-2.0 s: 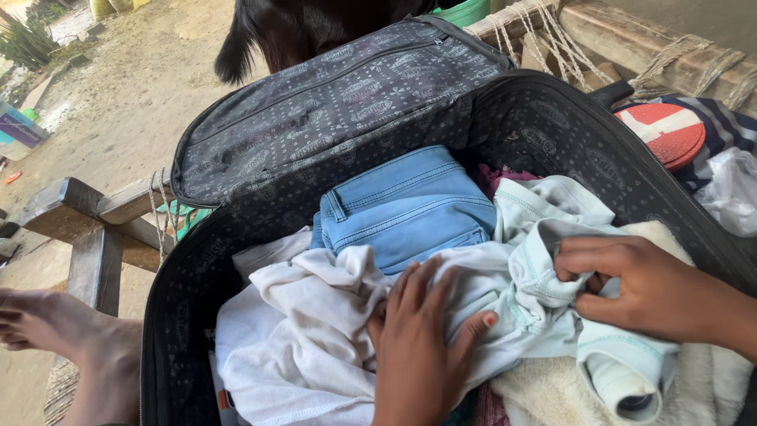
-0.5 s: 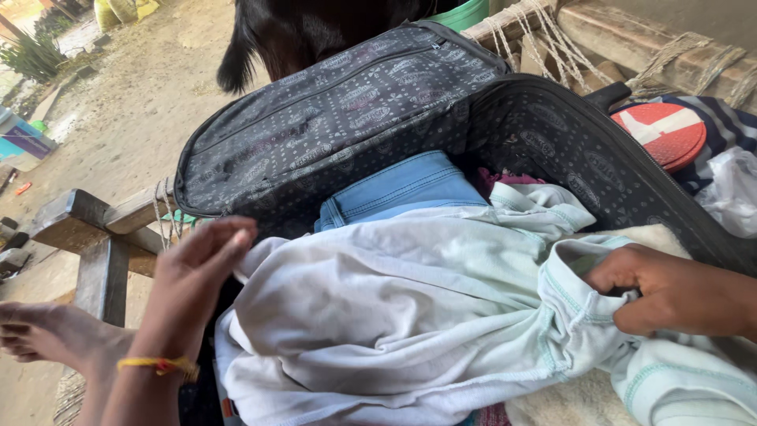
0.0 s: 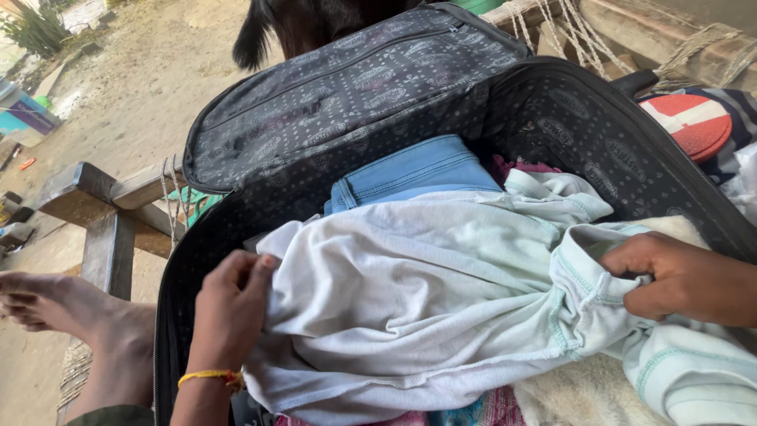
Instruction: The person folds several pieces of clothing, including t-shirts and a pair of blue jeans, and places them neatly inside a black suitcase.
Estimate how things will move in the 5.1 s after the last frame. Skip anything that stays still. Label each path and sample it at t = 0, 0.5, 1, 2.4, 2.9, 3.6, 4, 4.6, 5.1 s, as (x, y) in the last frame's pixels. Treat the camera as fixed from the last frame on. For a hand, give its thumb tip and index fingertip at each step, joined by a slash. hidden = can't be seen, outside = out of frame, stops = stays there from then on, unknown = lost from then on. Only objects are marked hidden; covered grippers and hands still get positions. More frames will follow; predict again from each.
white and pale mint t-shirt: (455, 293) (445, 295) (455, 292) (474, 280) (478, 273) (474, 267) (447, 250) (417, 220) (439, 270)
left hand: (268, 262)/(267, 271) (183, 228)/(181, 244) (265, 293)/(232, 307) (308, 316)/(312, 301) (326, 320)/(295, 255) (278, 295)/(276, 250) (264, 284)/(285, 245) (201, 288)/(168, 257) (217, 365)/(230, 332)
right hand: (637, 311)/(616, 306) (638, 311)/(603, 303) (638, 309)/(611, 304) (652, 260)/(598, 221) (656, 200)/(634, 181) (576, 303)/(582, 215) (566, 260)/(572, 185) (586, 253)/(588, 182) (700, 373)/(654, 350)

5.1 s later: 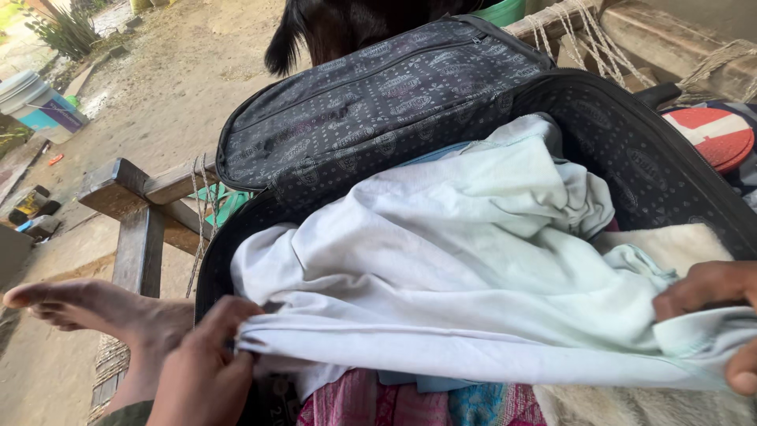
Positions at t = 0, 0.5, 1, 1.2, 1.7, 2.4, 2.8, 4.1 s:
white and pale mint t-shirt: (461, 272) (459, 268) (463, 170) (454, 114) (448, 239) (451, 295) (468, 284) (467, 276)
left hand: (239, 356)/(251, 326) (250, 350)/(251, 325) (234, 162)/(232, 134) (201, 101)/(209, 67) (197, 322)/(164, 289) (183, 284)/(164, 276) (263, 259)/(240, 252) (309, 302)/(277, 280)
right hand: (728, 385)/(678, 361) (666, 265)/(643, 265) (671, 71)/(662, 62) outside (677, 18)/(667, 16) (706, 373)/(701, 365) (705, 405)/(721, 395) (683, 393)/(692, 402)

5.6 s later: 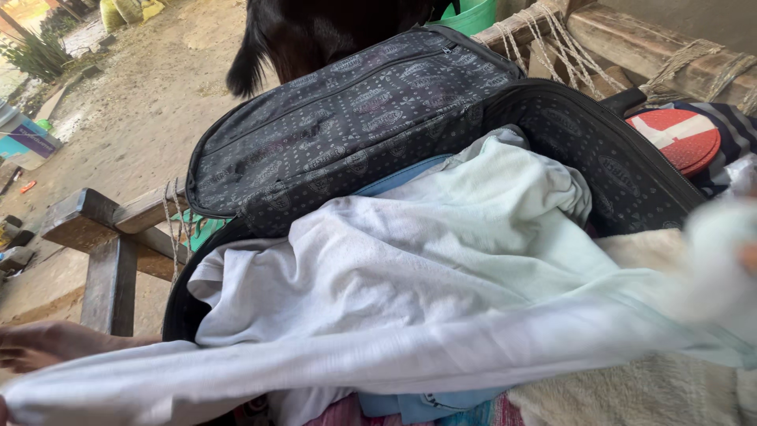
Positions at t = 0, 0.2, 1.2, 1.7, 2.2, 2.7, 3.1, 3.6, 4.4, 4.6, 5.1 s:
white and pale mint t-shirt: (438, 284) (428, 277) (434, 263) (432, 265) (425, 266) (412, 273) (410, 276) (425, 270) (438, 262) (437, 259) (446, 260)
left hand: (103, 322)/(72, 313) (109, 301)/(51, 266) (271, 323)/(198, 312) (261, 327)/(181, 306) (219, 311)/(207, 314) (120, 311)/(109, 327) (168, 340)/(119, 322) (233, 344)/(175, 292) (279, 299)/(244, 257) (273, 321)/(196, 307) (257, 318)/(225, 292)
right hand: (661, 187)/(643, 184) (655, 181)/(635, 177) (624, 190)/(609, 163) (542, 254)/(517, 205) (531, 270)/(501, 214) (531, 277)/(503, 230) stops

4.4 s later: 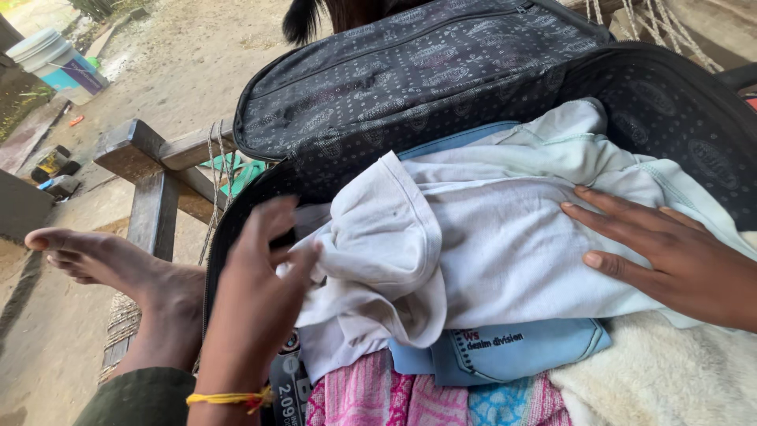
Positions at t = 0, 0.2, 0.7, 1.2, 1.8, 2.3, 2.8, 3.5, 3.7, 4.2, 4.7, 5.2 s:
white and pale mint t-shirt: (497, 237) (494, 234) (503, 237) (504, 237) (510, 239) (508, 241) (512, 241) (527, 239) (522, 237) (529, 237) (557, 236) (559, 234)
left hand: (333, 251)/(299, 205) (321, 273)/(247, 250) (303, 269)/(273, 239) (295, 203)/(285, 195) (370, 194)/(362, 166) (367, 243)/(330, 221) (353, 257)/(351, 262) (414, 212)/(411, 171) (374, 215)/(343, 192) (393, 204)/(359, 169) (517, 227)/(471, 168) (532, 185)/(492, 130)

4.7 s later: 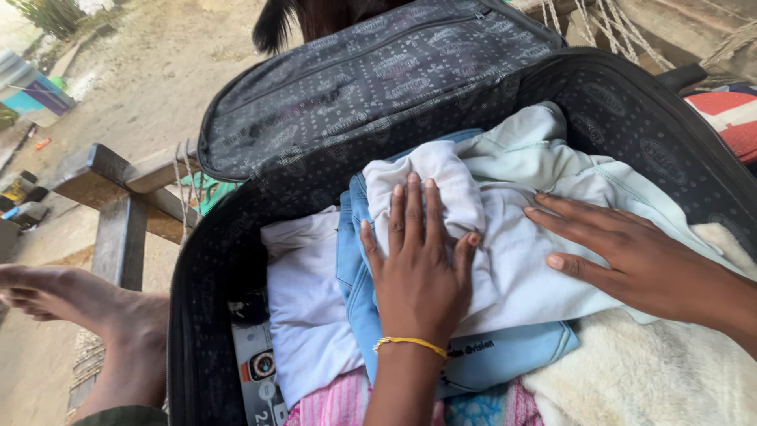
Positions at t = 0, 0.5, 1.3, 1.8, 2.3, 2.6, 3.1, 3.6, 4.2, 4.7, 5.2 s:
white and pale mint t-shirt: (515, 239) (516, 237) (520, 232) (519, 231) (515, 223) (516, 222) (515, 224) (513, 221) (511, 226) (513, 227) (508, 231)
left hand: (475, 233)/(426, 177) (486, 192)/(444, 140) (488, 197)/(457, 143) (486, 180)/(447, 146) (482, 204)/(449, 150) (488, 200)/(450, 149) (464, 198)/(443, 152) (470, 207)/(451, 152) (452, 228)/(390, 178) (403, 231)/(358, 208) (434, 242)/(375, 246)

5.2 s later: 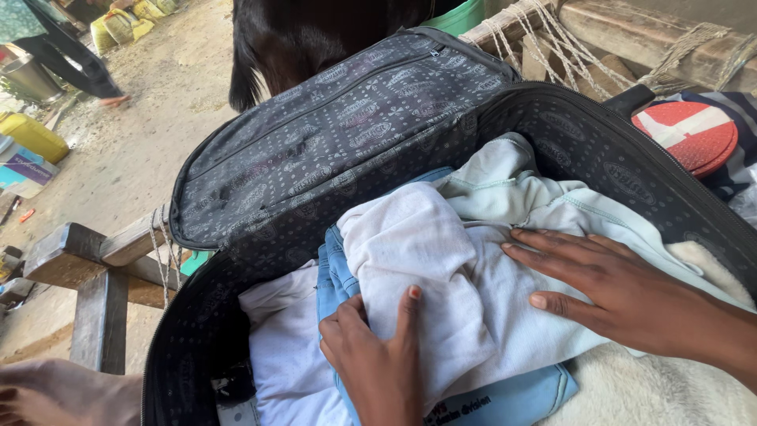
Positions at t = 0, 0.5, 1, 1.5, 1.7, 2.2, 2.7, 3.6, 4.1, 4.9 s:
white and pale mint t-shirt: (491, 272) (491, 270) (488, 276) (475, 290) (477, 288) (462, 293) (485, 288) (503, 281) (505, 278) (510, 276)
left hand: (417, 293)/(360, 301) (410, 276)/(348, 271) (390, 275)/(358, 258) (376, 309)/(326, 249) (382, 302)/(314, 251) (342, 315)/(320, 290) (408, 303)/(398, 257) (474, 266)/(474, 220) (476, 220)/(461, 194) (481, 213)/(453, 174)
right hand: (541, 305)/(514, 254) (535, 301)/(507, 249) (529, 291)/(496, 239) (517, 313)/(488, 250) (522, 308)/(492, 244) (520, 309)/(486, 252) (523, 311)/(495, 254) (530, 319)/(507, 279) (532, 321)/(499, 293) (530, 313)/(504, 294)

